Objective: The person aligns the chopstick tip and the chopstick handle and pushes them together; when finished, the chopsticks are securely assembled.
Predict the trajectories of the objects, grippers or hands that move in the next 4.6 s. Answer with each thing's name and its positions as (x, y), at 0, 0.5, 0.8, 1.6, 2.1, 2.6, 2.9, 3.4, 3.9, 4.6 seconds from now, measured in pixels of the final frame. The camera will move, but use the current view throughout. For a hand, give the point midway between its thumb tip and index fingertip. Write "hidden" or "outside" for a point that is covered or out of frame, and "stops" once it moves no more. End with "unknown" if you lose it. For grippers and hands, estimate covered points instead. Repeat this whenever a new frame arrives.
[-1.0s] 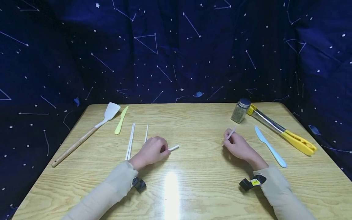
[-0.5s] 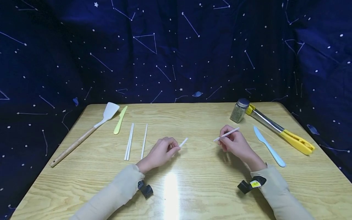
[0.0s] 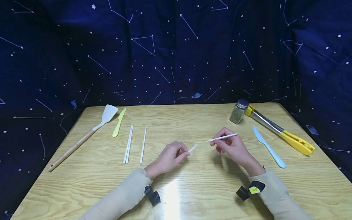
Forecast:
white chopstick handle: (191, 150) (195, 152) (195, 153) (194, 154) (193, 153) (192, 156) (195, 168) (196, 175) (176, 162) (159, 160)
white chopstick tip: (222, 138) (219, 140) (219, 141) (219, 145) (218, 143) (211, 138) (209, 142) (203, 144) (182, 135) (164, 140)
left hand: (192, 154) (196, 155) (197, 155) (195, 156) (195, 156) (194, 158) (203, 162) (205, 166) (185, 153) (167, 151)
right hand: (218, 140) (216, 143) (216, 143) (214, 148) (213, 147) (210, 140) (210, 143) (204, 147) (212, 137) (224, 130)

